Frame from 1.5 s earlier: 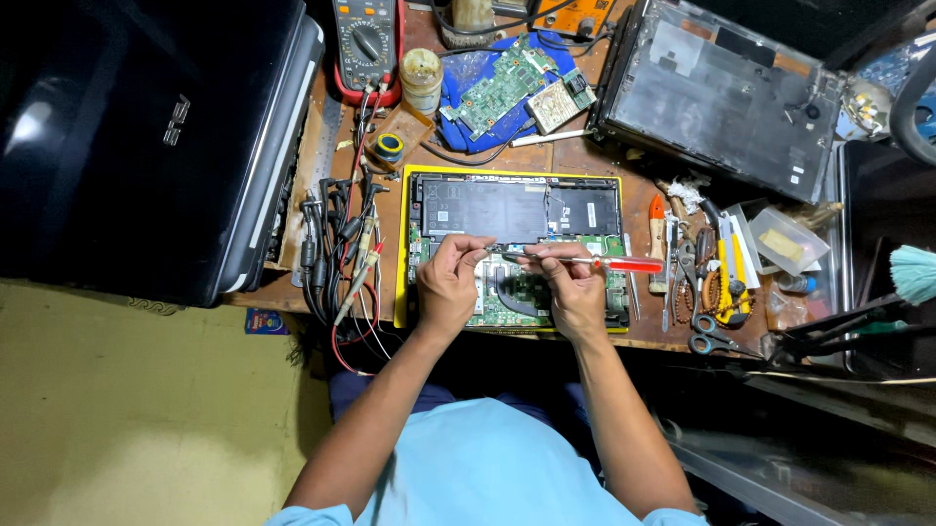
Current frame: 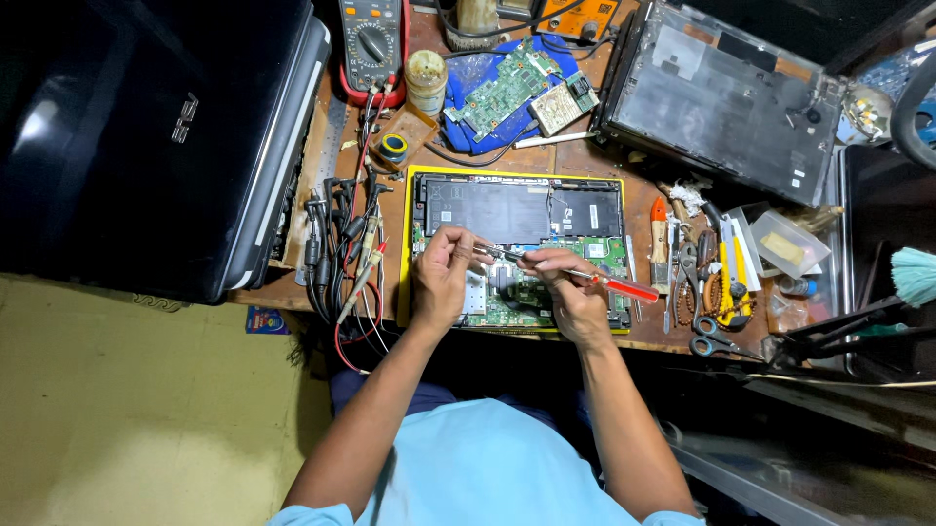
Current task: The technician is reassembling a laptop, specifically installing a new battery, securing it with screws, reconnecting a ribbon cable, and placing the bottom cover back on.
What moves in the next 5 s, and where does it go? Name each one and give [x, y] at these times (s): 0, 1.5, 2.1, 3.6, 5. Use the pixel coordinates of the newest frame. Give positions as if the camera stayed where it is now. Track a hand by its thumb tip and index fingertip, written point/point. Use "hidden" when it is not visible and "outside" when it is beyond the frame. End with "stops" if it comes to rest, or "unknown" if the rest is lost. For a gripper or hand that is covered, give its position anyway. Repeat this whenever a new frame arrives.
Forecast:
red-handled screwdriver: [592, 278] [581, 223] [529, 212] [531, 214] [523, 203]
left hand: [466, 235]/[477, 243] [474, 255]/[485, 230] [503, 250]/[507, 233] [515, 234]/[517, 234] [519, 241]/[516, 248]
right hand: [544, 265]/[540, 268] [548, 228]/[539, 232] [507, 229]/[518, 238] [504, 198]/[540, 204] [531, 208]/[523, 198]

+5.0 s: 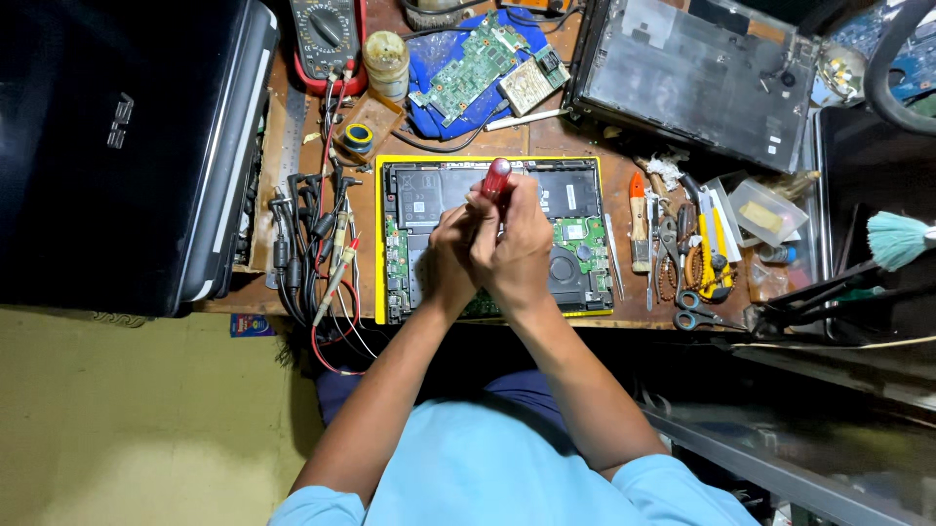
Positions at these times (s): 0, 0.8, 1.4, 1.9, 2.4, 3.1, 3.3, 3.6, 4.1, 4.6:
red-handled screwdriver: [491, 190] [579, 219] [584, 222] [585, 223] [590, 224] [594, 226] [596, 228] [597, 232] [599, 240] [603, 242]
left hand: [495, 227]/[492, 235] [487, 240]/[508, 234] [496, 231]/[497, 218] [493, 230]/[494, 214] [500, 236]/[497, 221] [496, 230]/[497, 232] [495, 230]/[500, 231] [495, 230]/[498, 229] [492, 230]/[499, 230] [482, 221]/[485, 231]
right hand: [500, 194]/[491, 184] [535, 222]/[541, 218] [545, 217]/[549, 217] [545, 217]/[548, 217] [547, 218]/[553, 216] [545, 219]/[551, 218] [545, 220]/[552, 220] [543, 223]/[551, 223] stops

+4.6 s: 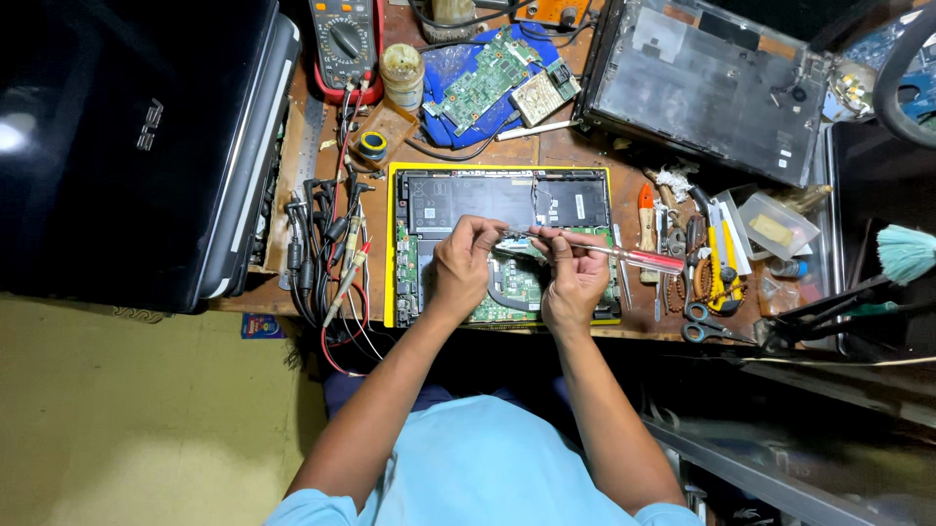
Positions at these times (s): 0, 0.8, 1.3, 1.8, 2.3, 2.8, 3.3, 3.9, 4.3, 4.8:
red-handled screwdriver: [610, 251] [610, 248] [611, 247] [610, 248] [660, 260] [660, 259] [649, 198] [590, 149] [574, 129] [578, 133]
small metal bracket: [515, 234] [515, 237] [516, 236] [517, 233] [579, 218] [578, 222] [580, 196] hidden hidden hidden
left hand: [491, 228]/[493, 238] [500, 233]/[499, 238] [488, 225]/[493, 234] [488, 226]/[495, 232] [538, 213]/[530, 191] [539, 185]/[534, 178] [533, 181]/[525, 179] stops
right hand: [558, 234]/[564, 234] [556, 234]/[563, 235] [566, 234]/[572, 234] [561, 233]/[568, 234] [630, 236]/[628, 238] [628, 232]/[627, 237] [601, 181]/[598, 186] [555, 162]/[565, 170] [547, 149]/[540, 146] [546, 149]/[544, 141]

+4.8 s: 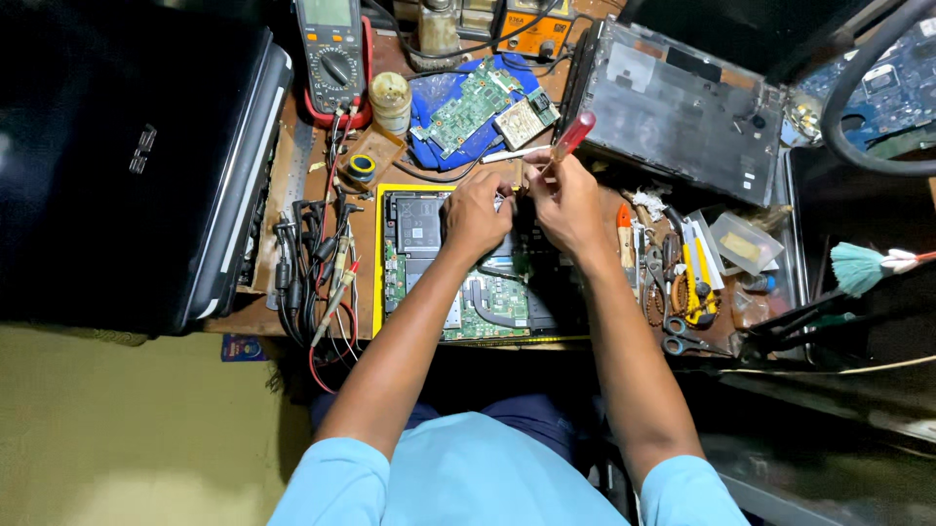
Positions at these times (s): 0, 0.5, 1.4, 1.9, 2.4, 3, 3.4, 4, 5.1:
red-handled screwdriver: [559, 153] [551, 157] [565, 167] [561, 161] [556, 161] [621, 153] [577, 260] [565, 254] hidden
right hand: [529, 168]/[527, 160] [527, 177]/[522, 175] [531, 172]/[534, 164] [527, 170]/[534, 176] [523, 178]/[524, 176] [587, 190]/[573, 186] [576, 297]/[581, 284] [553, 276]/[570, 257] [532, 209]/[534, 202]

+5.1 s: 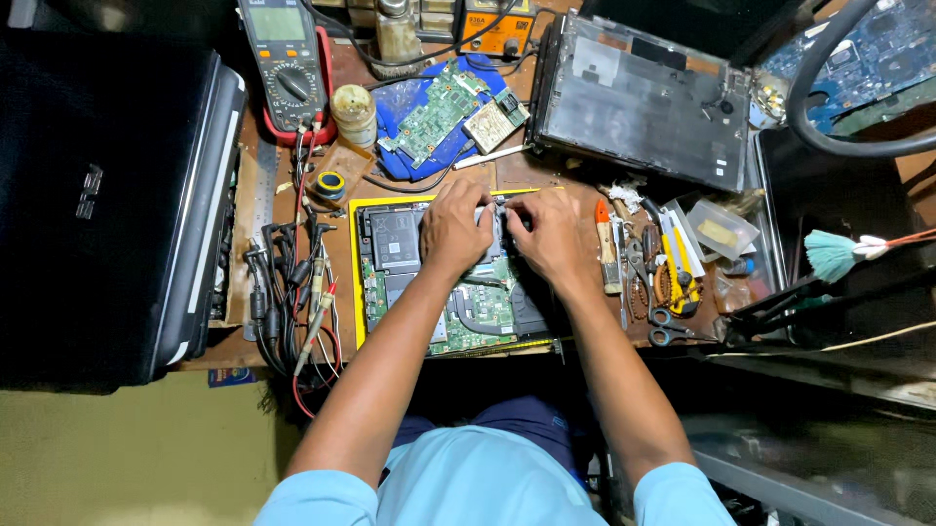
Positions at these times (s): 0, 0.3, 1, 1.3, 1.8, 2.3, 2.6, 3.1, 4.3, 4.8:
right hand: [507, 215]/[509, 208] [507, 216]/[503, 213] [501, 225]/[500, 213] [504, 224]/[505, 221] [510, 222]/[512, 218] [501, 220]/[505, 217] [500, 225]/[504, 226] [506, 233]/[507, 228] [507, 239]/[499, 232] [508, 232]/[509, 229]

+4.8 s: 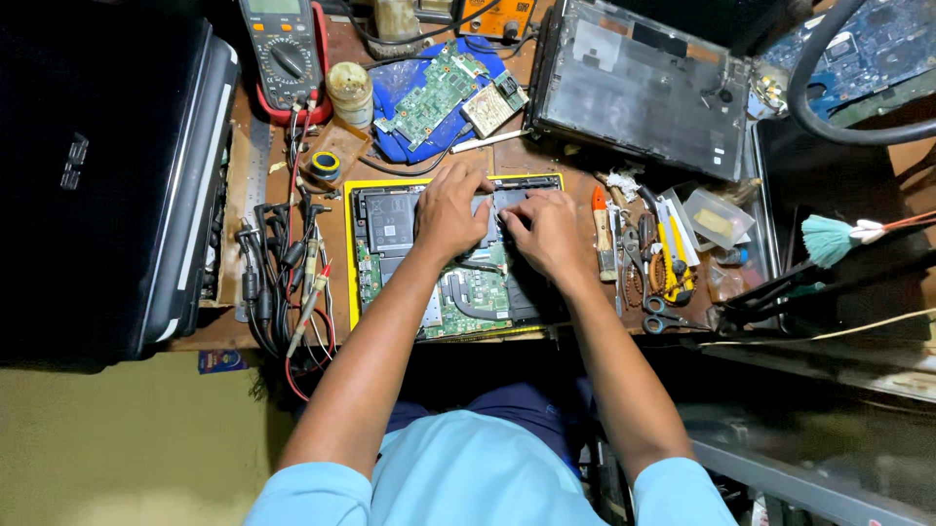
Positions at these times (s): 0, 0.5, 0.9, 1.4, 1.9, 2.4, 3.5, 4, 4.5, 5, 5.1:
left hand: [490, 202]/[489, 190] [488, 201]/[488, 189] [488, 203]/[487, 190] [494, 207]/[489, 190] [495, 207]/[490, 189] [495, 207]/[490, 190] [488, 215]/[494, 222] [499, 228]/[495, 217] stops
right hand: [506, 218]/[506, 215] [501, 210]/[503, 208] [497, 209]/[501, 208] [512, 238]/[508, 221] [510, 236]/[508, 229] [506, 235]/[502, 230] [507, 244]/[510, 241] [525, 237]/[522, 229] [517, 239]/[521, 234] stops

